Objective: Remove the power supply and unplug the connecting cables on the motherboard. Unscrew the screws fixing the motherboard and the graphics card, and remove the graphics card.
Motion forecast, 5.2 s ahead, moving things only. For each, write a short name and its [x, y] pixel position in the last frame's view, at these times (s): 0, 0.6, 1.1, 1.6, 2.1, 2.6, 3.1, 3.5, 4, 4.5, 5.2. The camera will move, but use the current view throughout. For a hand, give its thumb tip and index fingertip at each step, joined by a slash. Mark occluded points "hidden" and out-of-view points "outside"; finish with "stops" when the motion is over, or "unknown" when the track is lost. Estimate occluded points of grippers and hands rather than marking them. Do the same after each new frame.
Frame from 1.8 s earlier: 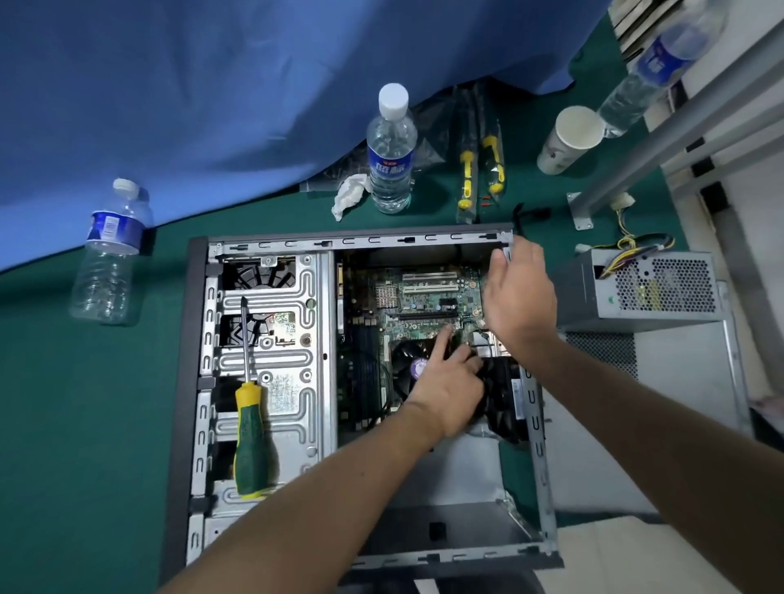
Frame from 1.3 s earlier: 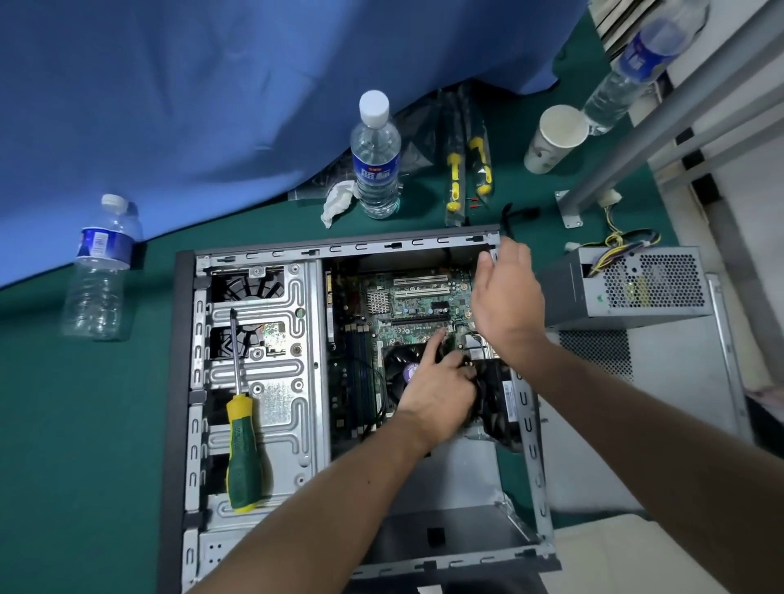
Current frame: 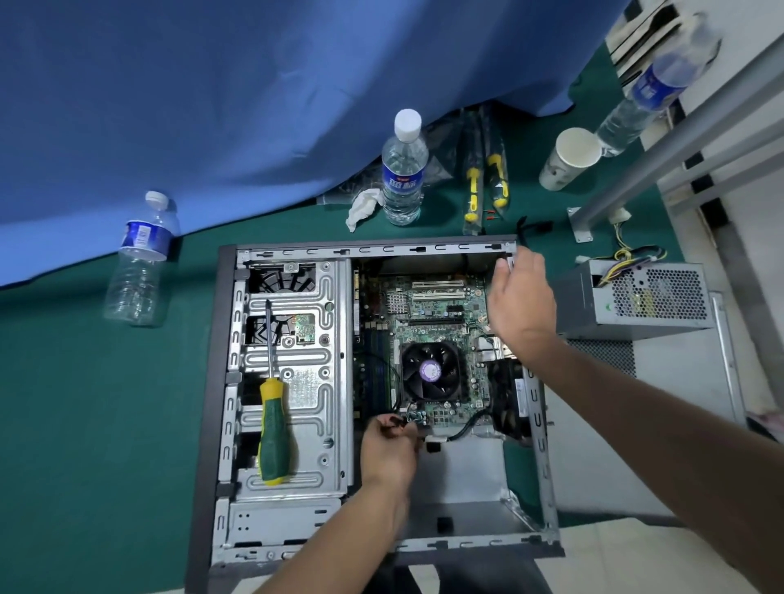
green and yellow screwdriver: [272, 392] [272, 392] [271, 348] [436, 384] [618, 395] [589, 394] [575, 395] [572, 393] [571, 393] [574, 393] [579, 394]
thin black cable: [394, 410] [399, 397] [379, 436] stops
left hand: [407, 433]/[406, 426] [377, 401]/[388, 372] [280, 406]/[273, 355] [457, 382]/[433, 348] [487, 399]/[484, 391] [490, 416]/[464, 404] stops
right hand: [505, 259]/[514, 253] [503, 258]/[513, 254] [498, 259]/[516, 247] [506, 408]/[495, 377] [662, 418]/[655, 413] [622, 379]/[622, 406] [614, 376]/[603, 395] [612, 376]/[602, 394] [610, 377]/[601, 394] [615, 375]/[612, 394] [616, 401]/[620, 382]

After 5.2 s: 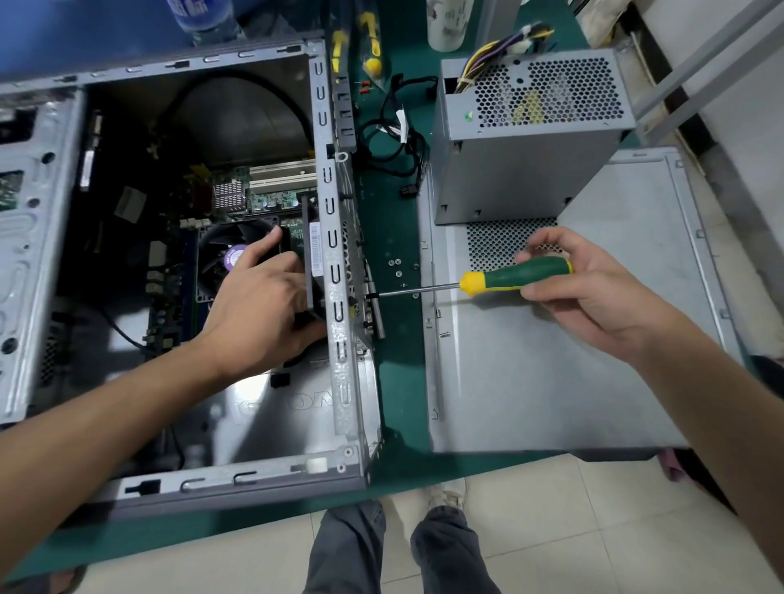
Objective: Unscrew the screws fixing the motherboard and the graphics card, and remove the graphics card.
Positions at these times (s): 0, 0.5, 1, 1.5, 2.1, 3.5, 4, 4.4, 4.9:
right hand: [519, 278]/[524, 254] [514, 253]/[512, 274] [515, 256]/[516, 271] [524, 270]/[532, 246] [517, 244]/[517, 272] [526, 265]/[535, 232] [518, 247]/[517, 254] [523, 238]/[518, 256] [522, 263]/[520, 257]

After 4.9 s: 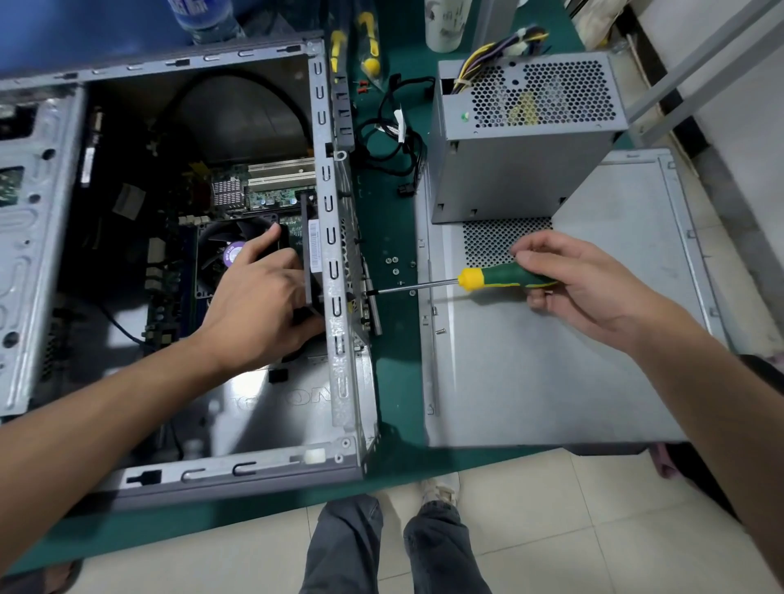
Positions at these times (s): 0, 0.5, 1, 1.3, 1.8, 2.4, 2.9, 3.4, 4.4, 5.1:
green and yellow screwdriver: [473, 278] [474, 280] [472, 284] [490, 278] [496, 289] [484, 293] [472, 302] [479, 323] [441, 276] [399, 315]
right hand: [518, 262]/[515, 256] [515, 267]/[517, 247] [521, 292]/[522, 258] [546, 285]/[541, 259] [546, 285]/[536, 270] [537, 286]/[520, 283] [521, 310]/[490, 314] [482, 373]/[462, 354] [411, 302]/[419, 307] [386, 349]/[397, 356]

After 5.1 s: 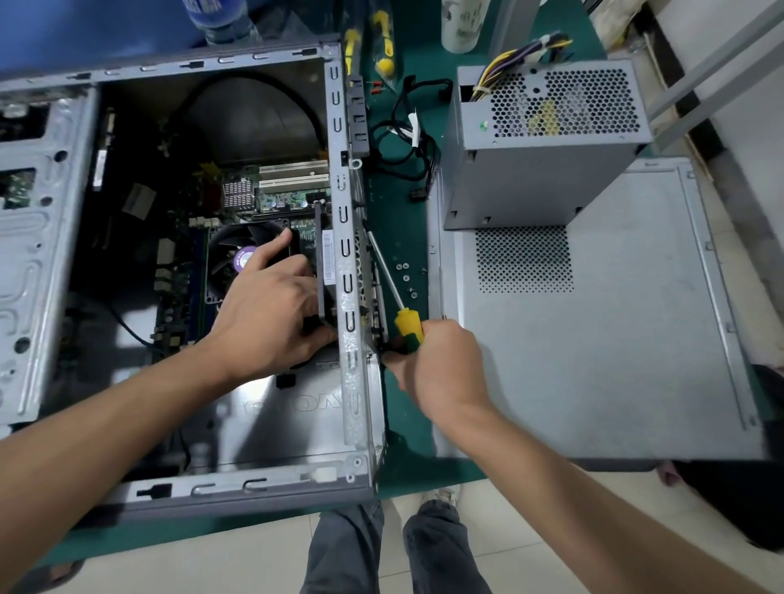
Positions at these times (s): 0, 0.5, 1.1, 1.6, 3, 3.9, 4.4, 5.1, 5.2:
green and yellow screwdriver: [408, 322] [401, 322] [479, 309] [482, 287] [486, 330] [487, 330] [488, 324] [486, 315] [486, 313]
left hand: [336, 313]/[310, 320] [341, 314]/[311, 320] [337, 312]/[308, 319] [356, 317]/[323, 314] [352, 320]/[326, 304] [351, 318]/[326, 305] [359, 317]/[323, 306] [364, 319]/[326, 312] [358, 319]/[326, 311]
right hand: [394, 356]/[405, 364] [395, 350]/[399, 362] [464, 321]/[474, 338] [495, 330]/[487, 286] [513, 326]/[496, 318] [511, 330]/[495, 318] [517, 311]/[504, 308] [533, 305]/[546, 285] [531, 286]/[535, 301]

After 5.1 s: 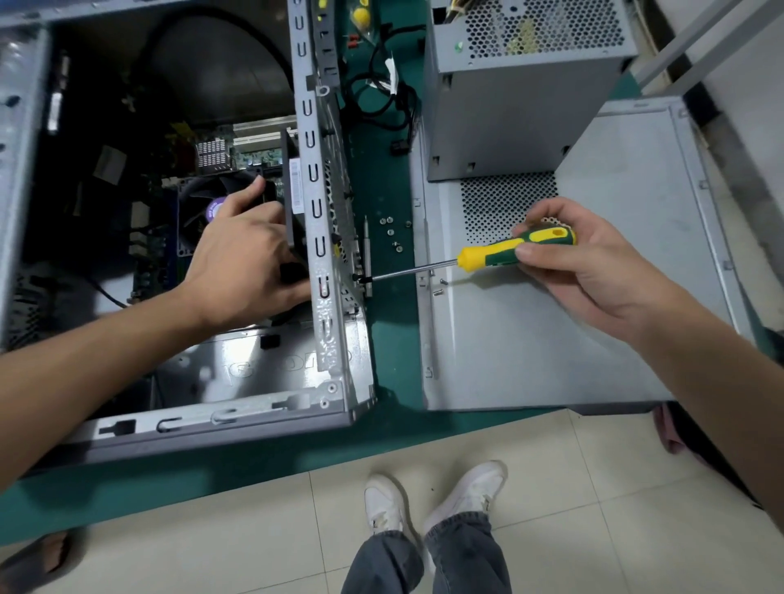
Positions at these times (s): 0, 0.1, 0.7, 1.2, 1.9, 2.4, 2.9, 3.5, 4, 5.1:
right hand: [520, 243]/[533, 221] [518, 226]/[523, 242] [523, 242]/[531, 224] [512, 237]/[515, 243] [520, 228]/[517, 223] [523, 215]/[515, 240] [526, 243]/[531, 219] [523, 228]/[523, 244] [529, 242]/[535, 213] [523, 235]/[531, 217]

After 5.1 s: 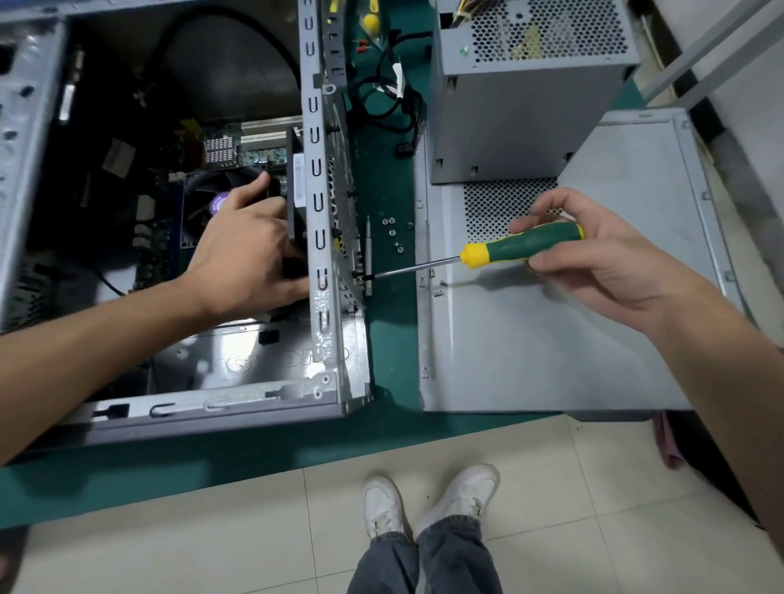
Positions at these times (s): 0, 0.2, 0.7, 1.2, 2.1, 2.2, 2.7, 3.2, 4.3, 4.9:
green and yellow screwdriver: [477, 255] [476, 260] [477, 261] [476, 269] [493, 260] [491, 249] [452, 257] [388, 249] [414, 298] [423, 303]
left hand: [344, 256]/[310, 263] [339, 259]/[307, 260] [333, 263]/[310, 259] [332, 262]/[308, 258] [329, 263]/[307, 255] stops
right hand: [524, 239]/[531, 221] [525, 227]/[528, 233] [526, 254]/[534, 222] [514, 240]/[514, 254] [535, 237]/[519, 259] [528, 238]/[508, 267] [425, 315]/[426, 301] [364, 282]/[368, 292] [400, 324]/[421, 333] [403, 316]/[420, 317]

